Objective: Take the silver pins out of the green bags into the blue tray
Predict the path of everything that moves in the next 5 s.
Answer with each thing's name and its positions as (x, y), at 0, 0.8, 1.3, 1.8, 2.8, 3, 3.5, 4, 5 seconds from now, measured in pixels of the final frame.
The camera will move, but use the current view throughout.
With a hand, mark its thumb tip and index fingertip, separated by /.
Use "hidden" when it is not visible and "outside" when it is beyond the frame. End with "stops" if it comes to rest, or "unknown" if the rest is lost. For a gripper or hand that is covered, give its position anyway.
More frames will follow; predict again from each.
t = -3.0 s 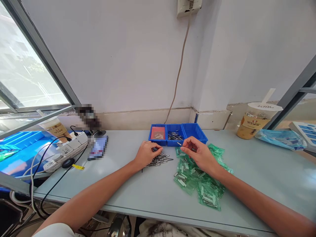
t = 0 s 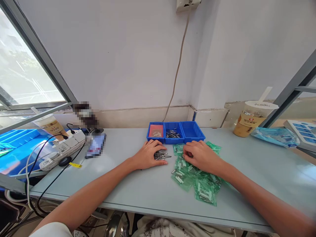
left hand: (168, 164)/(168, 151) (167, 160)/(168, 151) (170, 171)/(172, 154) (170, 168)/(171, 154) (169, 164)/(171, 154) (169, 165)/(171, 154) (169, 165)/(171, 155) (170, 168)/(175, 161) (171, 169)/(169, 158)
right hand: (185, 153)/(189, 159) (185, 159)/(187, 162) (182, 162)/(184, 162) (176, 159)/(173, 159) (189, 147)/(189, 151) (184, 153)/(188, 157) (183, 159)/(184, 162) (180, 155)/(181, 158) (180, 153)/(180, 156)

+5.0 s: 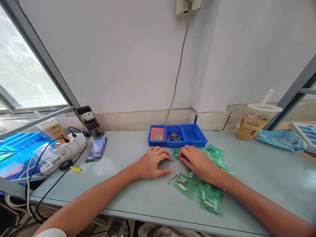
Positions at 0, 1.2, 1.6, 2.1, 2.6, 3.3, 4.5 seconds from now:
silver pin: (173, 179) (181, 172) (177, 168) (173, 163) (173, 163) (178, 154) (180, 148)
left hand: (173, 174)/(171, 162) (167, 163)/(167, 161) (167, 163)/(171, 158) (174, 169)/(171, 161) (170, 164)/(170, 163) (161, 161)/(170, 158) (168, 168)/(168, 157)
right hand: (182, 157)/(182, 160) (181, 162)/(181, 164) (181, 165)/(184, 169) (177, 162)/(178, 166) (178, 158)/(179, 163) (180, 153)/(181, 156) (181, 148)/(181, 154)

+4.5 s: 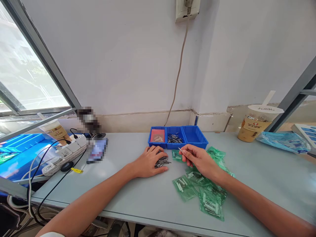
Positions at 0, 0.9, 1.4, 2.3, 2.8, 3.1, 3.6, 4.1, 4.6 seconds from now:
silver pin: (180, 150) (178, 154) (177, 152) (178, 150) (178, 151) (177, 153) (177, 153) (177, 151) (186, 144)
left hand: (168, 170)/(169, 159) (167, 162)/(167, 161) stops
right hand: (181, 149)/(181, 155) (179, 154)/(183, 156) (179, 153)/(178, 158) (180, 151)/(179, 158) (179, 152)/(179, 157) (179, 155)/(182, 156) (179, 153)/(178, 158) (178, 154)/(182, 156) (185, 141)/(188, 151)

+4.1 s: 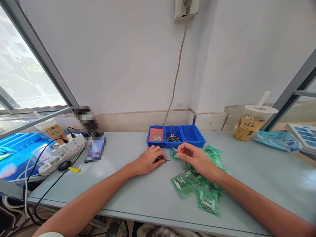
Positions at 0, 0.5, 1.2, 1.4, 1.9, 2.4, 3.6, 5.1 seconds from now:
silver pin: (175, 149) (184, 143) hidden hidden hidden hidden hidden hidden
right hand: (176, 152)/(180, 155) (183, 140)/(186, 149) (179, 144)/(178, 145) (173, 162)/(172, 162) (173, 160)/(174, 164) (174, 159)/(175, 164) (179, 152)/(176, 154) (180, 150)/(178, 151)

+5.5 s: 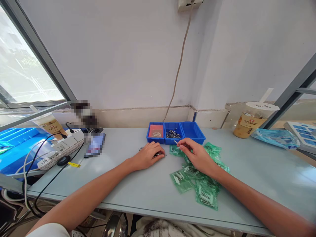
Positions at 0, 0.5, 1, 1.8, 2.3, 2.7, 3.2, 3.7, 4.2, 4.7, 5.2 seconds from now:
right hand: (181, 145)/(178, 146) (181, 145)/(178, 146) (181, 142)/(179, 145) (181, 142)/(180, 146) (178, 146)/(181, 147) (180, 143)/(178, 147) (179, 145)/(182, 148) (181, 138)/(178, 140) (170, 158)/(171, 160) (180, 149)/(182, 156) (180, 148)/(184, 155)

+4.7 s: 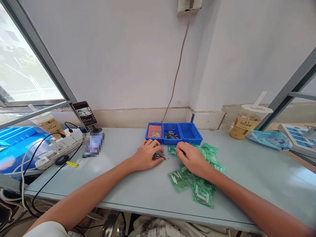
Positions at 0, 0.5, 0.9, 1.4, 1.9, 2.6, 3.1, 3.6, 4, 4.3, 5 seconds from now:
silver pin: hidden hidden hidden (176, 148) (179, 148) (180, 142) (178, 143) (178, 143) (178, 138) (179, 141) (179, 141)
right hand: (178, 149)/(180, 156) (178, 148)/(182, 155) (178, 148)/(181, 156) (177, 144)/(178, 149) (181, 141)/(187, 148) (182, 139)/(181, 144) (181, 139)/(180, 144) (181, 139)/(179, 145) (180, 142)/(178, 142) (178, 143)/(181, 146) (180, 140)/(178, 146)

